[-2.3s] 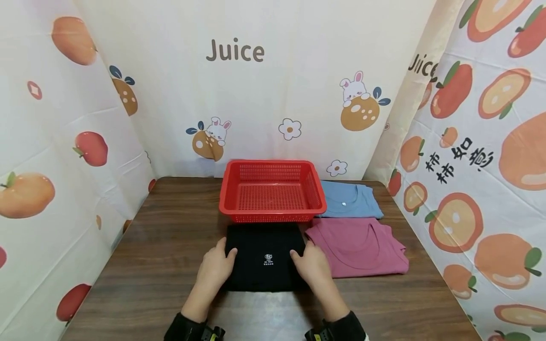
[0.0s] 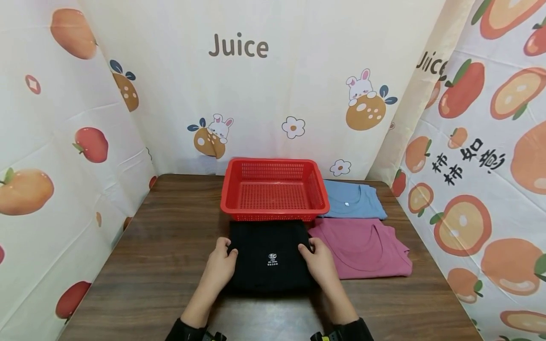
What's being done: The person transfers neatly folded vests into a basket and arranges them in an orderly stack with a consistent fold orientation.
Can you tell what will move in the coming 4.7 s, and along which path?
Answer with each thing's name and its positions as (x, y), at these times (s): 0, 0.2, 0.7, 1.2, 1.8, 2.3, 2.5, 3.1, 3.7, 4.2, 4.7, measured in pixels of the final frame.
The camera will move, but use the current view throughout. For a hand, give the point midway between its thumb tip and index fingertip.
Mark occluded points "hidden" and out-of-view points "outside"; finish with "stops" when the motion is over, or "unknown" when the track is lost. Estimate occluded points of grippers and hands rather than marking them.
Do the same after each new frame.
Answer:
folded black vest: (270, 255) (271, 254) (272, 252) (274, 248) (276, 240) (276, 230) (277, 226) (279, 214) (281, 202) (280, 194) (277, 188)
left hand: (232, 248) (231, 248) (231, 245) (231, 242) (231, 233) (234, 222) (235, 218) (237, 206) (241, 193) (242, 184) (241, 178)
right hand: (303, 245) (303, 245) (306, 242) (309, 238) (311, 229) (312, 220) (313, 216) (312, 203) (313, 192) (310, 185) (309, 178)

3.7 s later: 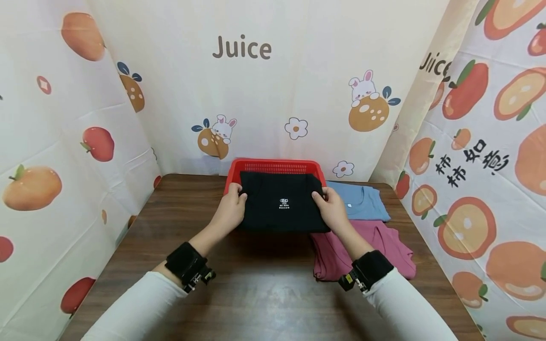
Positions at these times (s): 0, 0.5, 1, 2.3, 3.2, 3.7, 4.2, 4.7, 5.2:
folded black vest: (282, 202) (281, 194) (279, 188) (277, 188) (276, 192) stops
left hand: (243, 192) (244, 184) (243, 178) (247, 179) (247, 184) (248, 186) (250, 191) stops
right hand: (314, 192) (312, 185) (311, 179) (305, 180) (303, 186) (305, 188) (303, 190) (300, 191) (300, 186)

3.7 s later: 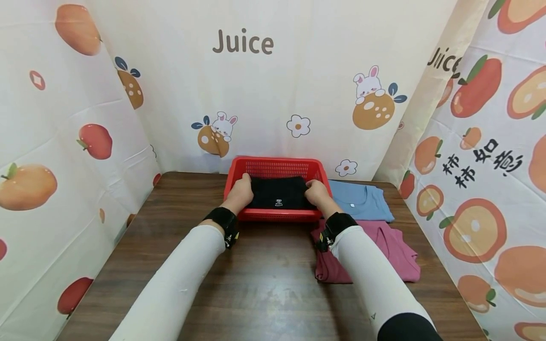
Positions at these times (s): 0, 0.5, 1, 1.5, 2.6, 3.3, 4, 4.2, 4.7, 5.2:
folded pink vest: (376, 242) (376, 242) (376, 242) (376, 242) (376, 242) (376, 242) (376, 242) (376, 242) (377, 257) (373, 255)
left hand: (249, 185) (250, 191) (251, 194) (254, 192) (263, 193) (284, 227) (320, 251) (322, 249) (328, 260) (334, 261)
right hand: (307, 188) (305, 189) (302, 191) (302, 185) (313, 185) (349, 199) (400, 221) (410, 234) (409, 249) (406, 250)

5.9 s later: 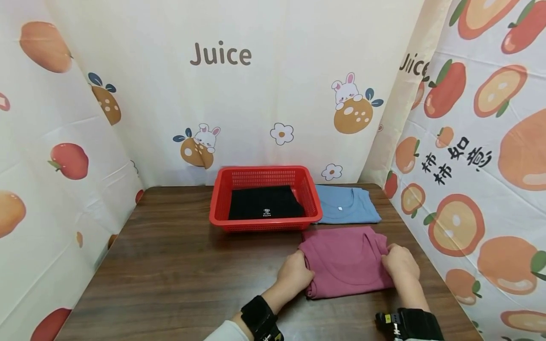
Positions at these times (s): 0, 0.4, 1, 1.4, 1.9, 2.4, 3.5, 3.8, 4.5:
folded pink vest: (346, 261) (337, 264) (316, 267) (300, 268) (284, 268) (270, 268) (260, 270) stops
left hand: (309, 270) (297, 273) (273, 273) (259, 275) (241, 277) (226, 276) (218, 276) stops
right hand: (390, 256) (383, 261) (360, 269) (345, 269) (329, 268) (316, 266) (305, 264) (306, 265) (301, 264)

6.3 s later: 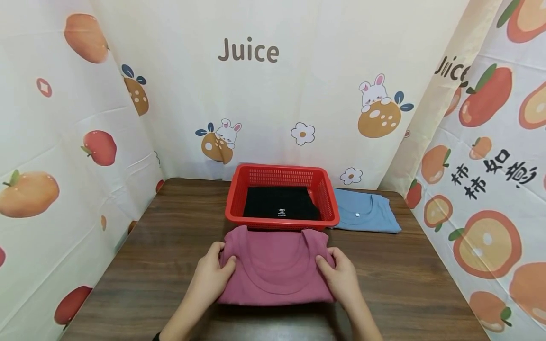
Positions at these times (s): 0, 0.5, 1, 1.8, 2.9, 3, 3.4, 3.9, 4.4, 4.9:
folded pink vest: (276, 266) (279, 263) (281, 254) (283, 236) (284, 210) (284, 208) (284, 200) (285, 193) stops
left hand: (231, 255) (233, 250) (234, 242) (235, 224) (241, 197) (241, 196) (243, 187) (248, 180) (250, 179) (253, 181)
right hand: (320, 257) (324, 253) (327, 244) (330, 226) (327, 202) (327, 200) (324, 192) (324, 186) (321, 184) (315, 186)

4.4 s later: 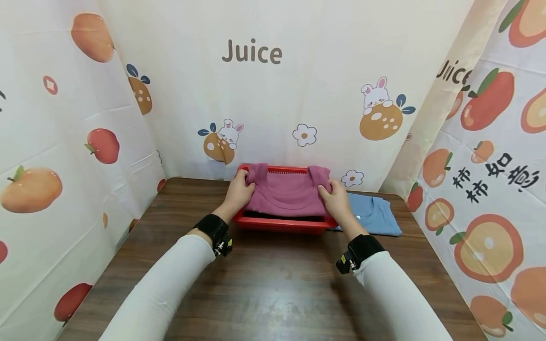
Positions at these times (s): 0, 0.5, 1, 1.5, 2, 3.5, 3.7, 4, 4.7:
left hand: (251, 179) (255, 182) (257, 186) (256, 189) (255, 191) (273, 191) (280, 195) (303, 205) (365, 248)
right hand: (322, 185) (317, 187) (314, 190) (311, 197) (311, 202) (322, 190) (331, 192) (360, 198) (378, 219)

